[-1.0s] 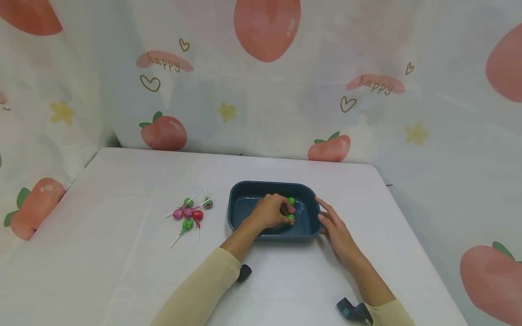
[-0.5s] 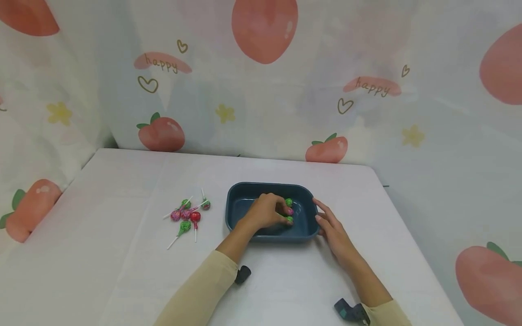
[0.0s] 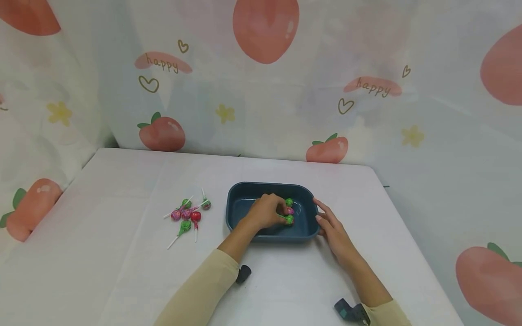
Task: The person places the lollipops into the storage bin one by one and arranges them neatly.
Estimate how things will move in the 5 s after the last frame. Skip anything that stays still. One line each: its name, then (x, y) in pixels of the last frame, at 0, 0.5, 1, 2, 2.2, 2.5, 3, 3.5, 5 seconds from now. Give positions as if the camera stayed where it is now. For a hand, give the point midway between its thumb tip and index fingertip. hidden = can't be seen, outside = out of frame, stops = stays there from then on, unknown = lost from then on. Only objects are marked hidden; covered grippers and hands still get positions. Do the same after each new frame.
green lollipop: (187, 204) (187, 204) (187, 204) (187, 204) (187, 204) hidden hidden hidden (170, 200)
left hand: (296, 218) (298, 215) (297, 214) (263, 214) (256, 209) (241, 203) (218, 200) (203, 197) (181, 198)

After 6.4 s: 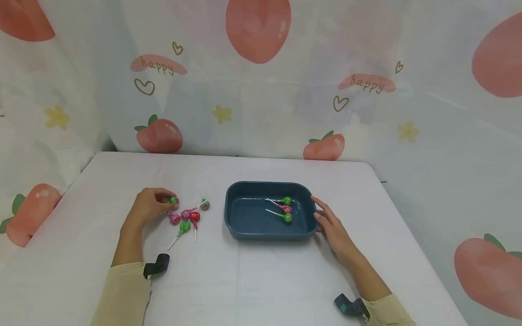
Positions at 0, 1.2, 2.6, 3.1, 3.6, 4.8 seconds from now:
green lollipop: (173, 201) (212, 193) (280, 215) (289, 221) (290, 221) (291, 230)
left hand: (186, 201) (225, 194) (293, 218) (302, 222) stops

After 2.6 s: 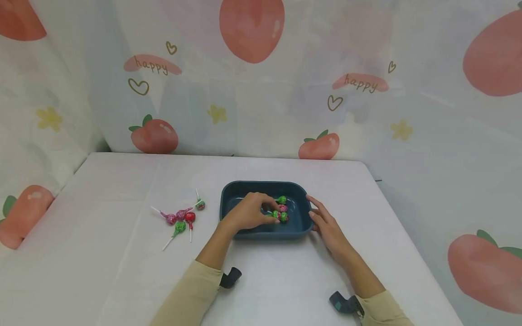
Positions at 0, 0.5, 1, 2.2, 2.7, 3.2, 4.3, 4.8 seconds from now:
green lollipop: (275, 215) (284, 220) (286, 220) (286, 229) stops
left hand: (288, 216) (297, 221) (299, 223) (297, 222) (295, 223) (296, 221) (261, 204) (227, 192)

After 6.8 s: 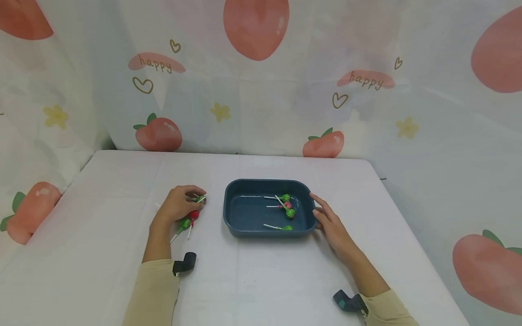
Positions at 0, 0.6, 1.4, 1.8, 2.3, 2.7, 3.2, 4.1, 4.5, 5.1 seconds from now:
green lollipop: (201, 199) (201, 199) (206, 196) (216, 191) (240, 192) (255, 197) (276, 207) (281, 210) (279, 209) (277, 213)
left hand: (214, 199) (216, 199) (216, 196) (227, 192) (251, 193) (267, 200) (286, 209) (293, 211) (291, 211) (288, 215)

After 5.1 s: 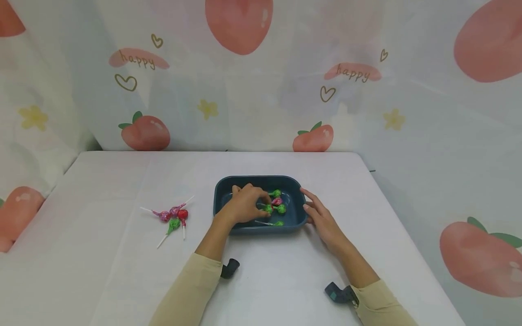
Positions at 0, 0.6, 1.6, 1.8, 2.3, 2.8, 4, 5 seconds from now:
green lollipop: (268, 209) (272, 209) (283, 215) stops
left hand: (280, 211) (284, 210) (293, 216) (293, 216) (292, 216) (289, 214) (260, 204) (216, 197)

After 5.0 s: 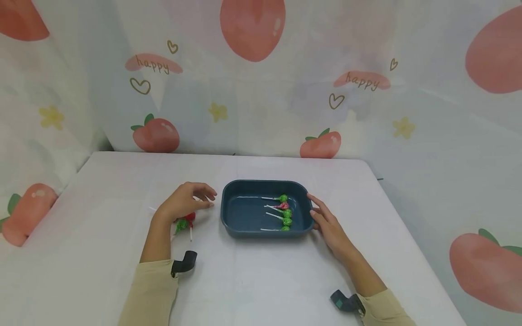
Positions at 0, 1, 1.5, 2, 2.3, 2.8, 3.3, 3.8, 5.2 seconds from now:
pink lollipop: (182, 212) (182, 212) (182, 212) (182, 212) (183, 211) (183, 202) (198, 189) (217, 189) (255, 196)
left hand: (224, 200) (202, 201) (191, 207) (193, 211) (193, 212) (194, 204) (210, 191) (229, 191) (266, 197)

